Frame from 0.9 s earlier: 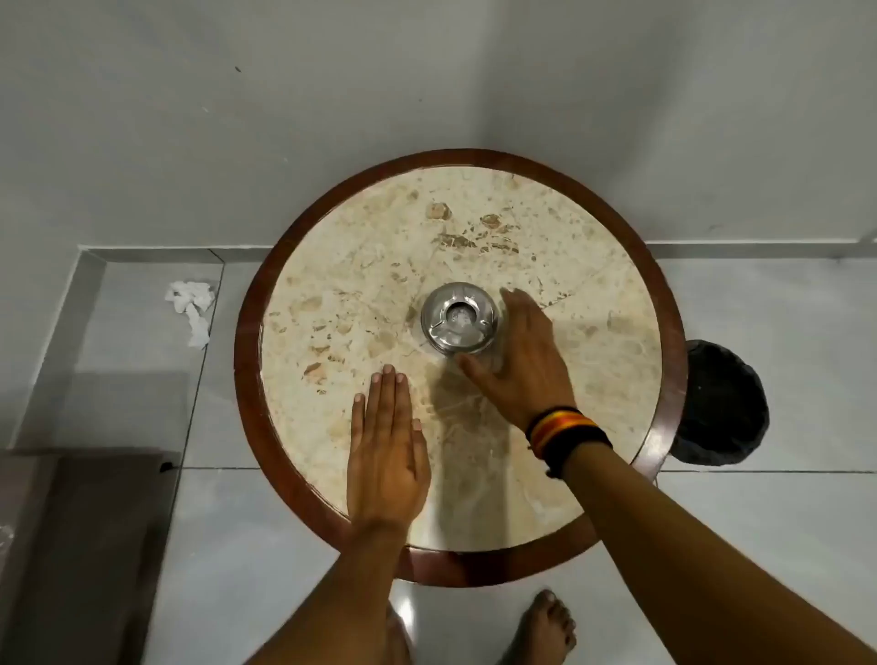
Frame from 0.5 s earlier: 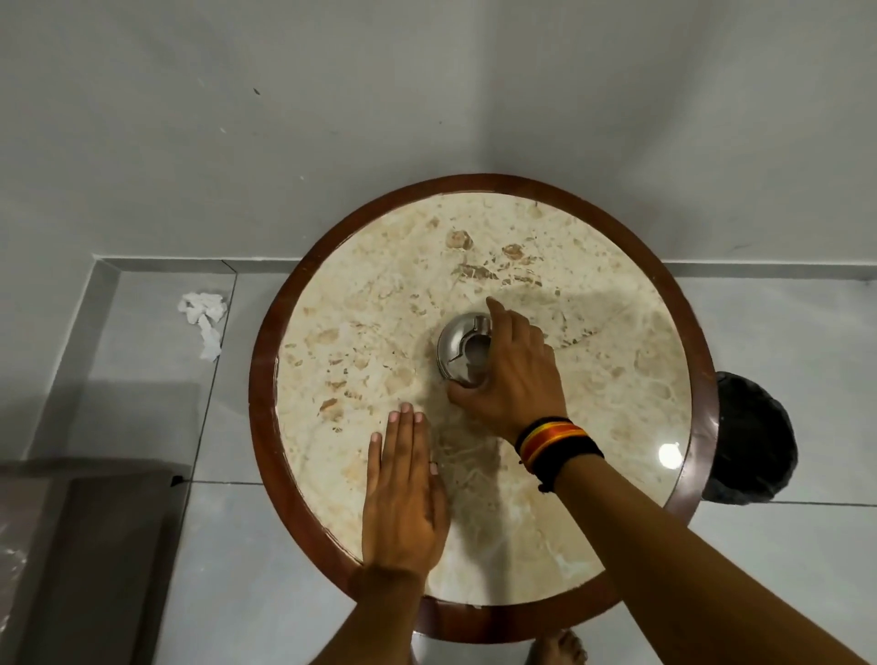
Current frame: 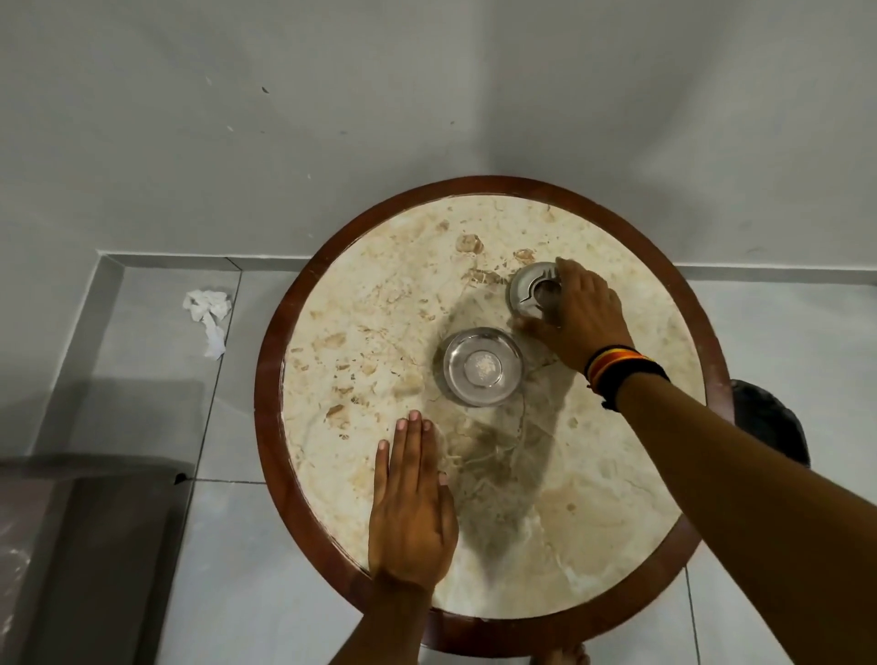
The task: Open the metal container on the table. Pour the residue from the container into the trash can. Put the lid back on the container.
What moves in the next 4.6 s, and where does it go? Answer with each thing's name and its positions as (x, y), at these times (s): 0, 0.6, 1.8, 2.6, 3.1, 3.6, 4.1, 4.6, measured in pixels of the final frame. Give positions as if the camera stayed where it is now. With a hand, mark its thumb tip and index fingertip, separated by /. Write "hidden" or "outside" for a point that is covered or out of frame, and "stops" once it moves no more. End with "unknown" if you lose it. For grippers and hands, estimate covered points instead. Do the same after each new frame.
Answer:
round metal lid with center hole: (540, 292) (544, 299) (544, 299) (544, 299) (544, 299) (533, 295) (532, 300) (527, 278)
round metal container bowl: (482, 366) (497, 366) (736, 463) (592, 351) (495, 376) stops
left hand: (439, 477)/(425, 424) (437, 477)/(422, 427) (493, 467)/(496, 408) (445, 441)/(423, 392) stops
right hand: (518, 317)/(562, 264) (516, 415)/(506, 401) (755, 467)/(735, 477) (599, 409)/(602, 402) (524, 422)/(515, 409) (505, 321)/(550, 266) stops

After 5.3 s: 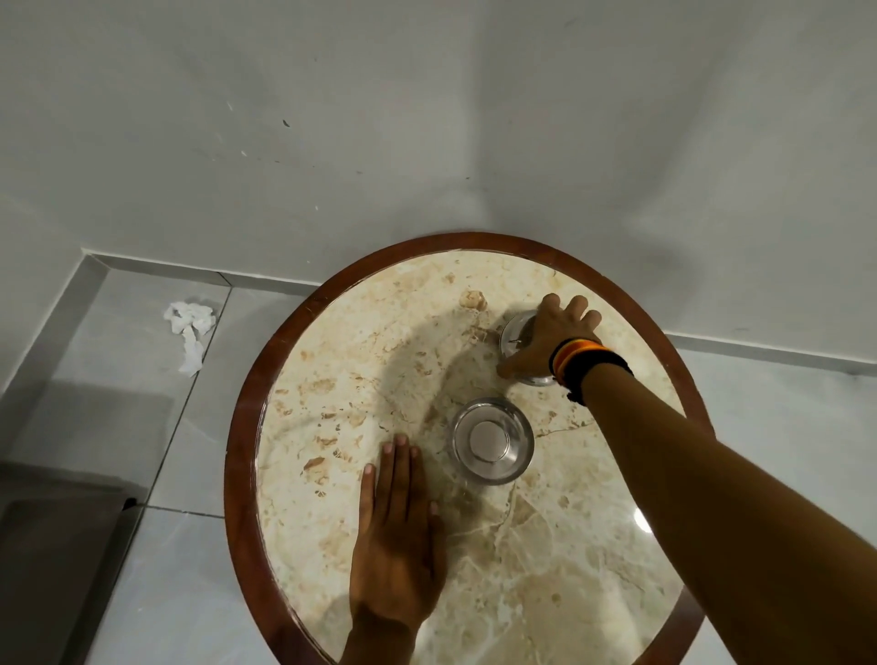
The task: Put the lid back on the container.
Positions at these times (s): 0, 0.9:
round metal lid with center hole: (526, 341) (471, 435)
right hand: (499, 370)/(544, 312) (452, 483)/(477, 388)

